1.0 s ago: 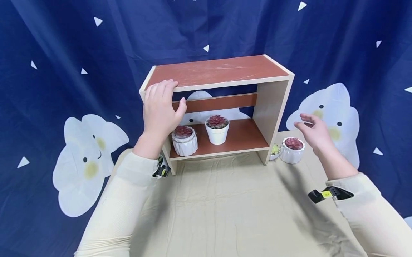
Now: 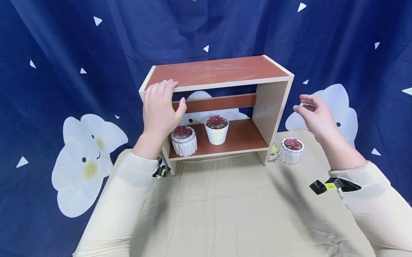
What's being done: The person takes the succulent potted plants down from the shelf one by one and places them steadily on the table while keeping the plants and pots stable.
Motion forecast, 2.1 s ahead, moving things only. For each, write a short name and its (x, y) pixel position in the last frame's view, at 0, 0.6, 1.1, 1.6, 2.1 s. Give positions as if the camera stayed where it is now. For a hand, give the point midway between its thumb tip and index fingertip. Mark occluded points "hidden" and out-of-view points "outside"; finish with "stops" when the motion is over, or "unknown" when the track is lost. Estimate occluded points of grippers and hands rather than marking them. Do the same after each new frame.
right hand: (298, 99) (297, 89) (295, 82) (294, 76) (284, 74)

